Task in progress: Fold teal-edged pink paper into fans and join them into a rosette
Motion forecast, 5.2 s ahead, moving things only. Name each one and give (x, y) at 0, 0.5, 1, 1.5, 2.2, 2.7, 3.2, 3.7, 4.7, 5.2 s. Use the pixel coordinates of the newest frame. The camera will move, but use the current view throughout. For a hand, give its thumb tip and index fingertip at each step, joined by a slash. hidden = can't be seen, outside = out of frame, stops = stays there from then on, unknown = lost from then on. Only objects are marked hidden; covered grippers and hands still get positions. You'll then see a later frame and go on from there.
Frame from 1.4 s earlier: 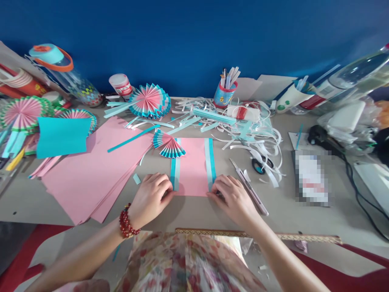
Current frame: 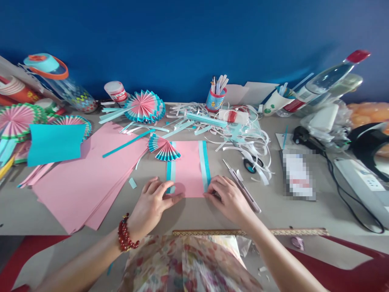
left hand: (161, 197)/(185, 195) (164, 200)/(185, 194) (163, 201)/(184, 195) (175, 207)/(185, 196) unknown
right hand: (207, 191)/(211, 195) (209, 192)/(210, 191) (212, 202)/(199, 195) (208, 208)/(199, 197) (218, 207)/(207, 195) (214, 204)/(209, 196) (193, 198)/(194, 200) (213, 208)/(217, 207) (204, 199)/(198, 198) (200, 201)/(198, 201)

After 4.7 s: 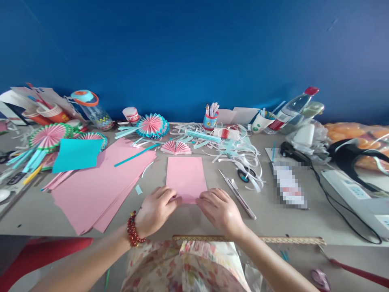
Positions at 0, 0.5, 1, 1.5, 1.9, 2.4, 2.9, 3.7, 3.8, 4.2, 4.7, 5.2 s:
left hand: (177, 200)/(180, 201) (176, 205)/(175, 209) (170, 205)/(167, 209) (171, 201)/(170, 203) (171, 197)/(168, 200) stops
right hand: (202, 202)/(196, 202) (198, 206)/(197, 207) (201, 202)/(200, 202) (190, 202)/(192, 204) (188, 197)/(192, 198) (189, 193)/(191, 196) (189, 194)/(190, 196) (194, 194)/(196, 196) (196, 194)/(198, 196) (199, 195)/(202, 196) (203, 193)/(204, 196) (202, 194)/(205, 196)

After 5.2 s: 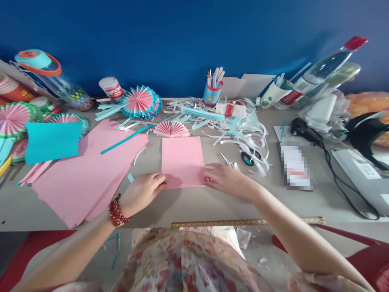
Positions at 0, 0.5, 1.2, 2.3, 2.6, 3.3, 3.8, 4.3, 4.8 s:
pink paper sheet with teal edges: (183, 162) (183, 162) (183, 162) (184, 162) (183, 161) (183, 162) (182, 163) (182, 163) (204, 170)
left hand: (165, 183)/(165, 185) (166, 183)/(165, 185) (164, 184)/(168, 183) (162, 214)/(172, 189) (175, 225)/(182, 187) (173, 225)/(179, 186) (165, 216)/(169, 187) (148, 201)/(156, 201) (176, 182)/(191, 176)
right hand: (202, 181)/(205, 182) (202, 180)/(203, 181) (203, 181)/(204, 182) (211, 197)/(200, 188) (202, 202)/(197, 188) (203, 205)/(199, 185) (203, 201)/(200, 185) (199, 183)/(200, 187) (189, 199)/(182, 190)

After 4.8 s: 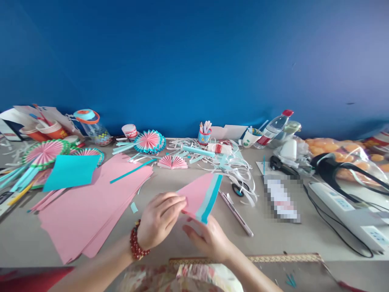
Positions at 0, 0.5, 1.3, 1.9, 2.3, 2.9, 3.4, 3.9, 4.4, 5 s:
pink paper sheet with teal edges: (199, 196) (179, 186) (177, 190) (178, 189) stops
left hand: (177, 207)/(188, 200) (181, 209)/(182, 208) (165, 211)/(166, 214) (168, 207)/(168, 209) (167, 202)/(165, 205) stops
right hand: (187, 225)/(181, 217) (191, 211)/(189, 207) (194, 210)/(191, 210) (185, 211)/(186, 211) (186, 204)/(185, 205) (187, 204)/(188, 206) (188, 204)/(188, 205) (189, 205)/(189, 206) (191, 205)/(191, 209) (191, 206)/(190, 209)

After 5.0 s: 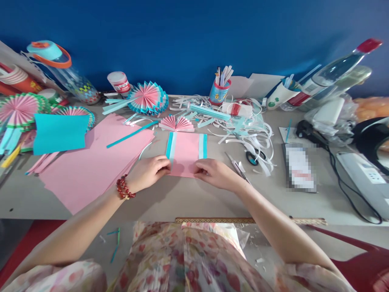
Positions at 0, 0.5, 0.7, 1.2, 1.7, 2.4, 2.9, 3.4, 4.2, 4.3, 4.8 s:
pink paper sheet with teal edges: (186, 154) (186, 155) (186, 154) (186, 155) (186, 154) (187, 155) (186, 155) (185, 154) (184, 160) (196, 160) (183, 161)
left hand: (170, 169)/(169, 172) (170, 169)/(169, 172) (170, 169)/(169, 172) (169, 169)/(168, 172) (169, 169)/(167, 173) (167, 170)/(168, 172) (187, 215)/(193, 175) (185, 218)/(191, 175) (184, 197)/(184, 177) (185, 187)/(190, 177) (179, 179)/(188, 172)
right hand: (198, 174)/(197, 177) (198, 173)/(196, 175) (198, 173)/(197, 176) (203, 173)/(202, 176) (205, 172)/(204, 176) (207, 180)/(201, 178) (202, 189)/(201, 179) (199, 195)/(198, 177) (197, 192)/(192, 186) (188, 198)/(183, 185) (201, 195)/(197, 182)

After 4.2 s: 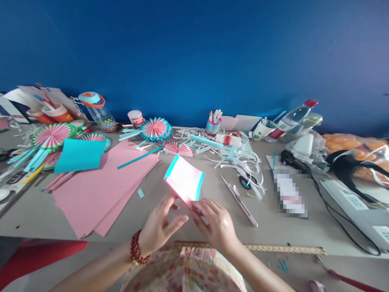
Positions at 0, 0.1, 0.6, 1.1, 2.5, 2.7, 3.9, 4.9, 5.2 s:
pink paper sheet with teal edges: (184, 182) (194, 182) (184, 183) (187, 185) stops
left hand: (184, 215)/(184, 198) (185, 206)/(189, 197) (179, 200)/(188, 193) (179, 202)/(183, 203) (175, 196)/(175, 199) (174, 197)/(173, 200) (175, 200)/(172, 204) stops
right hand: (196, 212)/(191, 206) (188, 218)/(184, 204) (199, 215)/(196, 201) (195, 211)/(194, 206) (192, 197)/(193, 199) (193, 196)/(193, 199) (200, 197)/(202, 201) stops

